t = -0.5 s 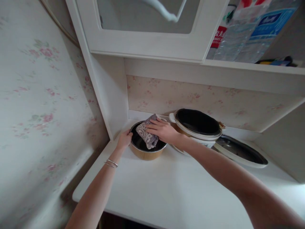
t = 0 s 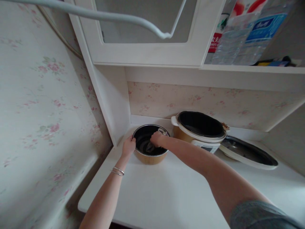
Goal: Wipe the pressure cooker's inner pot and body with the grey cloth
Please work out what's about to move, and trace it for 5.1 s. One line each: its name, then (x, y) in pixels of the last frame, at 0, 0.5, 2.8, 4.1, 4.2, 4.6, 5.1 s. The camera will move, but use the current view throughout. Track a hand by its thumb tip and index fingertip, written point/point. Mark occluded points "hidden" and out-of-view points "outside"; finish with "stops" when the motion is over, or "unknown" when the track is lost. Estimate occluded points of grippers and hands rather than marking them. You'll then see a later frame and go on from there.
grey patterned cloth: (147, 137) (144, 137) (153, 133) (142, 133) (142, 133) (154, 148) (143, 141)

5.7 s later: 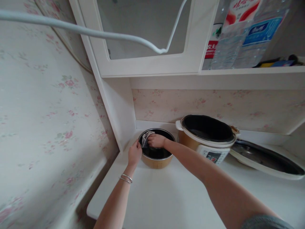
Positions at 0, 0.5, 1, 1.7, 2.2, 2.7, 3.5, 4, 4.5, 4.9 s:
grey patterned cloth: (147, 138) (153, 153) (167, 157) (190, 164) (183, 157) (176, 151) stops
gold inner pot with black lining: (157, 148) (157, 148) (157, 148) (158, 148) (158, 147) (157, 144) (161, 141) (163, 140) stops
left hand: (139, 143)/(140, 139) (139, 143)/(140, 140) (139, 143)/(139, 140) (139, 143)/(141, 139) (142, 149)/(144, 148) (153, 153)/(155, 147) (153, 149)/(156, 143) (160, 152)/(161, 150) (152, 146)/(152, 145) (149, 140)/(151, 136)
right hand: (152, 146)/(152, 148) (148, 150)/(148, 150) unknown

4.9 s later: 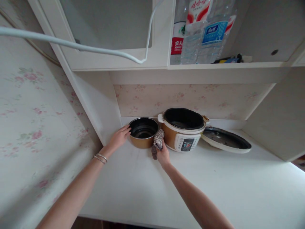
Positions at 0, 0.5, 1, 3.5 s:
grey patterned cloth: (158, 142) (157, 142) (156, 141) (189, 121)
gold inner pot with black lining: (144, 132) (143, 132) (142, 132) (162, 128)
left hand: (131, 133)/(133, 130) (143, 140)/(145, 139) (133, 138)/(134, 137) (185, 117)/(188, 116)
right hand: (157, 147)/(161, 137) (156, 148)/(161, 138) (156, 148)/(160, 137) (202, 163)/(194, 168)

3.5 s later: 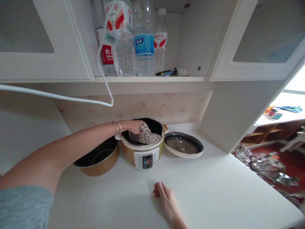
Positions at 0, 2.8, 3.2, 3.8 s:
grey patterned cloth: (146, 135) (152, 128) (152, 129) (152, 131)

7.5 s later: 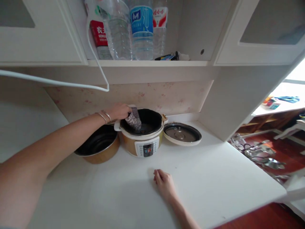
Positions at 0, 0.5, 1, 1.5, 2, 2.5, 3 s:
grey patterned cloth: (134, 119) (141, 149) (151, 195) (177, 189) stops
gold inner pot with black lining: (98, 144) (98, 144) (98, 144) (98, 144) (74, 159) (21, 162) (107, 105)
right hand: (156, 170)/(154, 179) (155, 173)/(152, 177) (161, 184)/(161, 169) (185, 163)/(185, 156) (109, 164)/(115, 151) (94, 154)/(96, 140) (135, 106)/(137, 99)

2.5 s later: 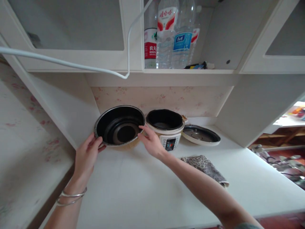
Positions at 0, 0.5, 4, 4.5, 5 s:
gold inner pot with black lining: (121, 127) (158, 100) (157, 114) (157, 114) hidden
round white and brown cooker lid: (201, 135) (201, 135) hidden (176, 112) (165, 118)
left hand: (102, 139)/(99, 133) (138, 101)/(139, 101) (144, 123)/(147, 121) stops
right hand: (139, 136)/(137, 127) (175, 102)/(173, 98) unknown

